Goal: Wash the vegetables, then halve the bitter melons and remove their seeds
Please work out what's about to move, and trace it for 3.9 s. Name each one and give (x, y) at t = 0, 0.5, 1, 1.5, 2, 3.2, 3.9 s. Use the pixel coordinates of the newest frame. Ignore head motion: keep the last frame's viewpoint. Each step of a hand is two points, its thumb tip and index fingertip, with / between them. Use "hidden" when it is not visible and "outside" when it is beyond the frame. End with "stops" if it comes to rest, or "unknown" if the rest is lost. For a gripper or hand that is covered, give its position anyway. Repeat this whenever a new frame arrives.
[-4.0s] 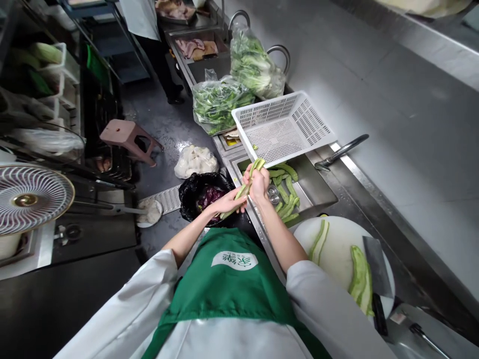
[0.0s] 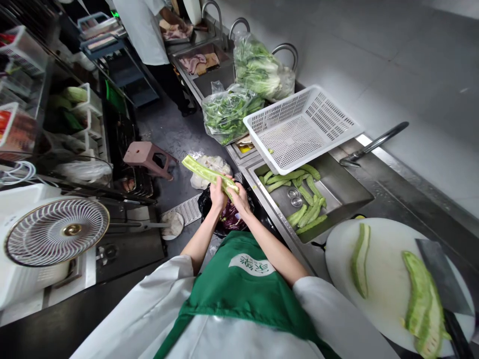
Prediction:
curved bitter melon half: (210, 175) (207, 175) (196, 171) (191, 174) (190, 183) (235, 196) (240, 201)
left hand: (220, 176)/(226, 176) (220, 176)/(228, 176) (208, 171)/(216, 170) (202, 172)/(209, 171) (195, 179)/(199, 180) (226, 191)/(233, 191) (223, 197)/(226, 198)
right hand: (229, 188)/(229, 186) (234, 185)/(229, 183) (222, 187)/(225, 190) (221, 192)/(223, 193) (221, 205)/(222, 197) (244, 197)/(244, 202) (251, 205)/(251, 209)

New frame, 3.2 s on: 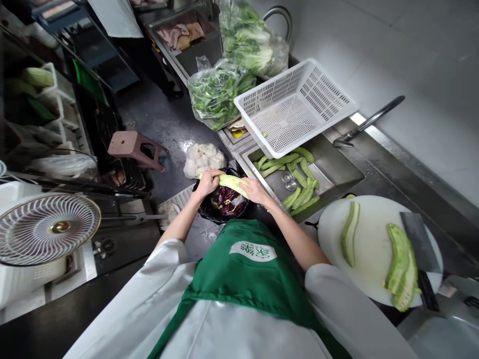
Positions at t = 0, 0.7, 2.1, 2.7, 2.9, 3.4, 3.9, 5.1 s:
curved bitter melon half: (228, 182) (231, 187) (391, 249) (378, 249) stops
curved bitter melon half: (350, 233) (350, 233) (350, 233) (352, 218) (335, 222) (345, 222) (335, 214) (289, 190)
left hand: (219, 178)/(226, 178) (216, 184)/(220, 186) (230, 190)/(228, 190) (293, 203)/(289, 202) (360, 194)/(352, 193) (371, 189)/(368, 197) (361, 199)/(359, 199) (292, 191)/(288, 197)
right hand: (238, 183)/(238, 188) (245, 190)/(246, 195) (395, 261)/(385, 267) (345, 225)/(353, 224) (339, 222)/(338, 220) (338, 218)/(333, 217) (327, 214)/(322, 208) (309, 173)/(306, 183)

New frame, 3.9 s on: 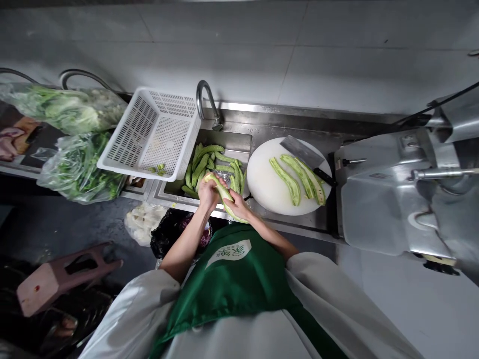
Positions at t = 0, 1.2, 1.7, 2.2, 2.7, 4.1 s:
curved bitter melon half: (225, 196) (179, 211) (165, 216) (163, 216) (160, 215) (150, 224)
left hand: (218, 178)/(218, 178) (185, 208)/(185, 216) (166, 207)/(171, 215) (165, 211)/(172, 218) (162, 215)/(167, 219) (154, 228)/(156, 233)
right hand: (222, 200)/(221, 197) (167, 194)/(180, 198) (152, 199)/(165, 204) (148, 202)/(158, 203) (142, 213)/(161, 217) (128, 234)/(143, 230)

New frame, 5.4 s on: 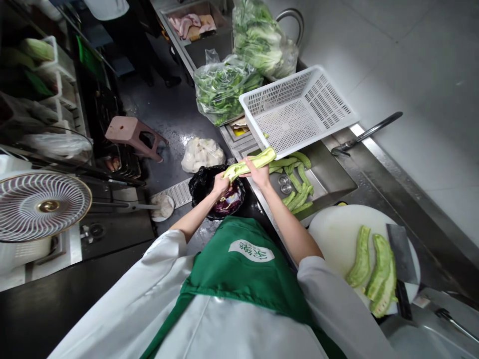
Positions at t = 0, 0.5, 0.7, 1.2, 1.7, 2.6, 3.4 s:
left hand: (234, 175)/(233, 175) (227, 187)/(233, 179) (230, 179)/(234, 173) (229, 171)/(233, 173) (231, 168)/(233, 171) (234, 169)/(233, 174) (230, 170)/(230, 173)
right hand: (244, 159)/(243, 159) (249, 157)/(250, 158) (241, 162)/(242, 163) (231, 164)/(232, 164) (234, 161)/(235, 162) (240, 160)/(240, 160) (239, 160)/(238, 158)

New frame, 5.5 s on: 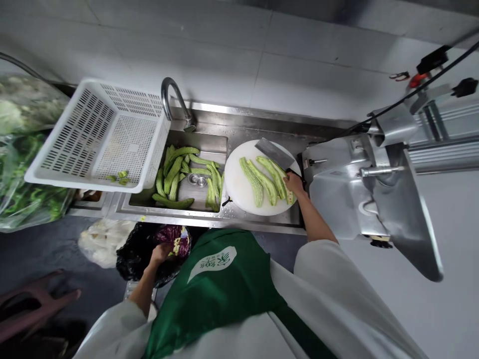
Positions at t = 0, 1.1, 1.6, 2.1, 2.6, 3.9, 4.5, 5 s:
long bitter melon half: (285, 182) (121, 253) (87, 278) (38, 307) outside outside outside outside
left hand: (173, 246)/(173, 248) (96, 235)/(106, 241) (63, 261)/(86, 254) (8, 286)/(49, 273) outside outside outside outside
right hand: (286, 178)/(287, 176) (135, 246)/(138, 246) (89, 260)/(108, 259) (64, 271)/(75, 272) (58, 281)/(65, 282) (46, 297)/(58, 299) (58, 289)/(75, 289) (43, 315)/(59, 304)

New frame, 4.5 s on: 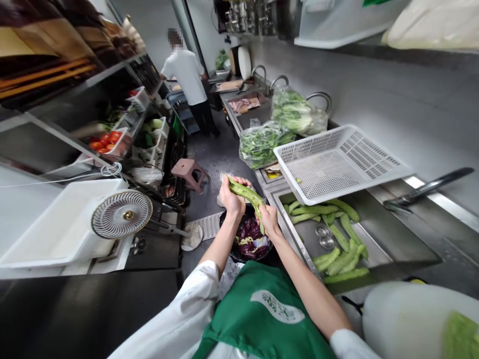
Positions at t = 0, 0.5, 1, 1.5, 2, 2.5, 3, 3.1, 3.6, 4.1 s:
long bitter melon half: (248, 195) (237, 195) (231, 198) (220, 197) (230, 191) (225, 185) (223, 182) (221, 182) (215, 180) (219, 182)
left hand: (225, 175)/(237, 183) (239, 188)/(248, 198) (230, 190)/(240, 199) (207, 186)/(224, 194) (230, 185)/(241, 194) (220, 174)/(233, 185) (219, 173)/(229, 184) (217, 173)/(226, 183) (209, 170)/(220, 179) (222, 174)/(231, 184)
right hand: (257, 205)/(258, 213) (251, 210)/(249, 210) (245, 209)/(249, 213) (246, 218)/(244, 213) (236, 202)/(234, 202) (236, 197)/(235, 201) (232, 200)/(232, 201) (230, 200)/(229, 201) (229, 196)/(229, 197) (230, 201)/(237, 199)

